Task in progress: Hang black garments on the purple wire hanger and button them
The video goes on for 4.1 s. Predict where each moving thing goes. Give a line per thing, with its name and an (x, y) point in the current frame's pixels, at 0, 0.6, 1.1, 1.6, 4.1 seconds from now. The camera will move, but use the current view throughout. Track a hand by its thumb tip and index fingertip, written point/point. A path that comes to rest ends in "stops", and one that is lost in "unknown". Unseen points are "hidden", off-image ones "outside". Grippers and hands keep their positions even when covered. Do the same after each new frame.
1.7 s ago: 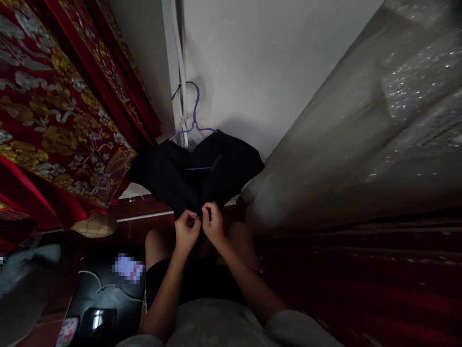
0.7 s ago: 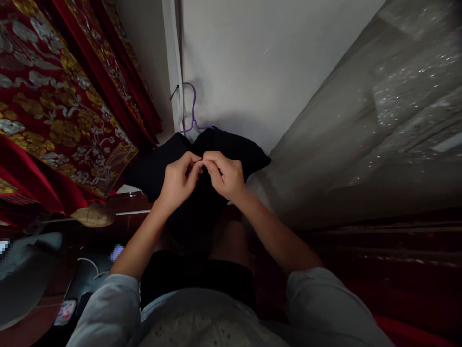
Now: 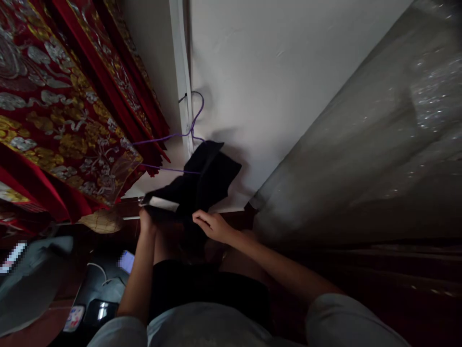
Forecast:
black garment: (196, 190) (182, 231) (201, 216) (204, 208) (222, 181)
purple wire hanger: (189, 140) (189, 140) (189, 140) (189, 140) (219, 94)
right hand: (195, 219)/(192, 222) (183, 244)/(179, 234) (201, 184)/(197, 182) (214, 162)/(214, 165) unknown

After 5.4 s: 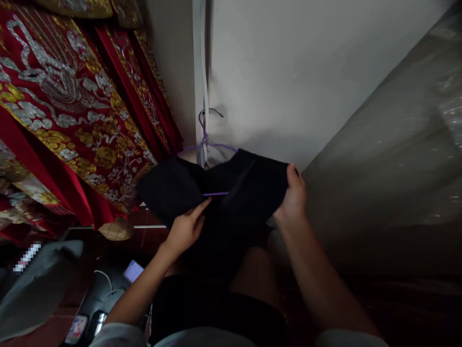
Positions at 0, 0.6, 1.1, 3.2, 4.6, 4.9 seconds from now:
black garment: (215, 206) (213, 195) (208, 190) (216, 195) (208, 211) (207, 213)
left hand: (201, 220)/(208, 202) (215, 242)/(210, 233) (214, 237)/(194, 220) (184, 210)/(183, 217) (159, 207)/(164, 208) (162, 172)/(171, 161)
right hand: (289, 162)/(277, 161) (235, 230)/(236, 229) (217, 235)/(216, 237) (204, 218)/(202, 219) (228, 180)/(230, 184) (232, 180)/(230, 176)

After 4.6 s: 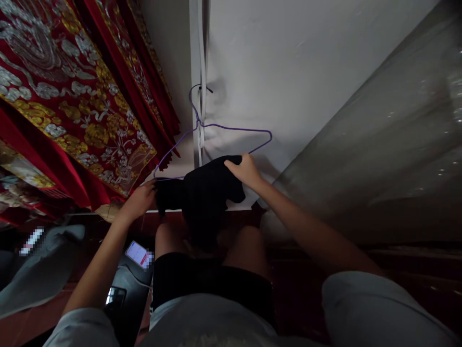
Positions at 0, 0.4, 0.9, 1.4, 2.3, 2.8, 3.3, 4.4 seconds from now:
black garment: (204, 193) (204, 194) (219, 183) (213, 180) (184, 241) (203, 183) (190, 181) (208, 177)
purple wire hanger: (202, 134) (204, 134) (201, 128) (199, 126) (197, 175) (209, 117) (214, 129) (214, 129)
left hand: (156, 190)/(161, 192) (157, 154)/(166, 143) (163, 141)/(160, 138) (173, 136)/(172, 134) (218, 170)/(214, 152) (160, 191)/(171, 195) (170, 207)/(172, 209) (211, 201)/(212, 205)

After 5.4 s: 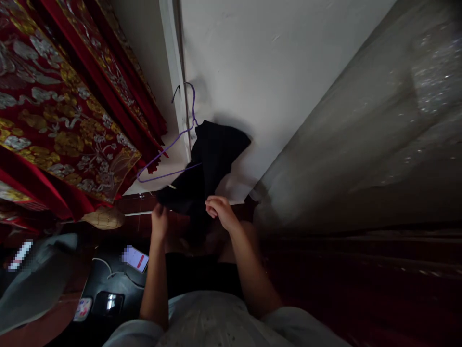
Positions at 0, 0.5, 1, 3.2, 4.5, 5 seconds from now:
black garment: (206, 175) (199, 222) (193, 205) (214, 181) (185, 201) (197, 182)
purple wire hanger: (191, 135) (191, 135) (191, 135) (196, 111) (149, 155) (183, 126)
left hand: (171, 198)/(173, 196) (197, 194)/(203, 189) (159, 220)/(161, 223) (174, 137)/(182, 124) (141, 159)/(138, 150) (183, 198)/(187, 190)
right hand: (204, 201)/(208, 209) (195, 200)/(192, 202) (200, 166)/(200, 167) (250, 162)/(248, 151) (220, 165)/(218, 173) (262, 130)/(253, 142)

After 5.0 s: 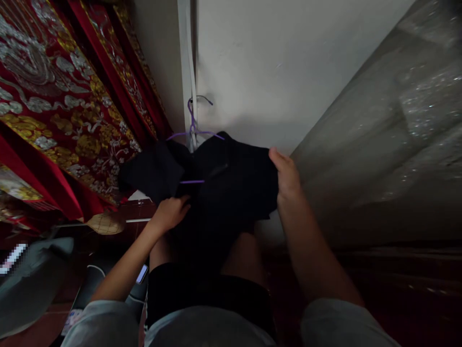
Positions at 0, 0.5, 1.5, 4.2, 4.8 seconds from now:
black garment: (204, 190) (205, 188) (210, 178) (182, 218) (213, 250)
left hand: (188, 205)/(192, 198) (199, 226)/(198, 228) (207, 192)/(208, 194) unknown
right hand: (268, 143)/(259, 154) (228, 209)/(231, 203) (214, 217)/(216, 224) (186, 196)/(182, 209) (210, 234)/(216, 231)

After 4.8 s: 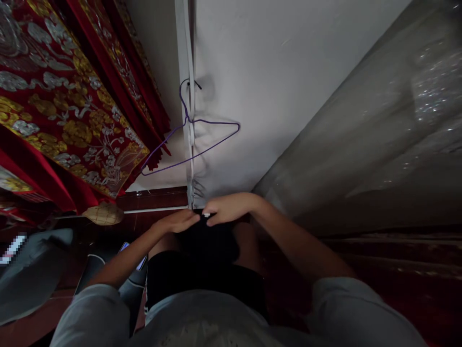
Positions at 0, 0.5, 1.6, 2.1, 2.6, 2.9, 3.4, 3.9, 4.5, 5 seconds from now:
black garment: (209, 239) (191, 202) (193, 197) (208, 180) (201, 178) (198, 169) (189, 213) (191, 179) (187, 184) (190, 178)
purple wire hanger: (190, 130) (190, 130) (194, 131) (189, 127) (187, 126) (172, 117) (152, 169) (216, 124) (197, 129) (197, 129)
left hand: (198, 214)/(196, 224) (150, 192)/(149, 197) (160, 158)/(172, 143) (160, 139)/(160, 135) (160, 137)/(159, 139) (157, 136)/(160, 132) (174, 160)/(157, 173) (153, 157)/(167, 160) (160, 207)/(159, 207) (188, 221)/(183, 213)
right hand: (207, 224)/(213, 222) (209, 155)/(203, 156) (213, 174)/(218, 161) (247, 134)/(246, 143) (276, 130)/(249, 141) (292, 93)/(269, 82) (193, 180)/(187, 148) (236, 151)/(239, 140) (215, 183)/(228, 165) (196, 211)/(202, 223)

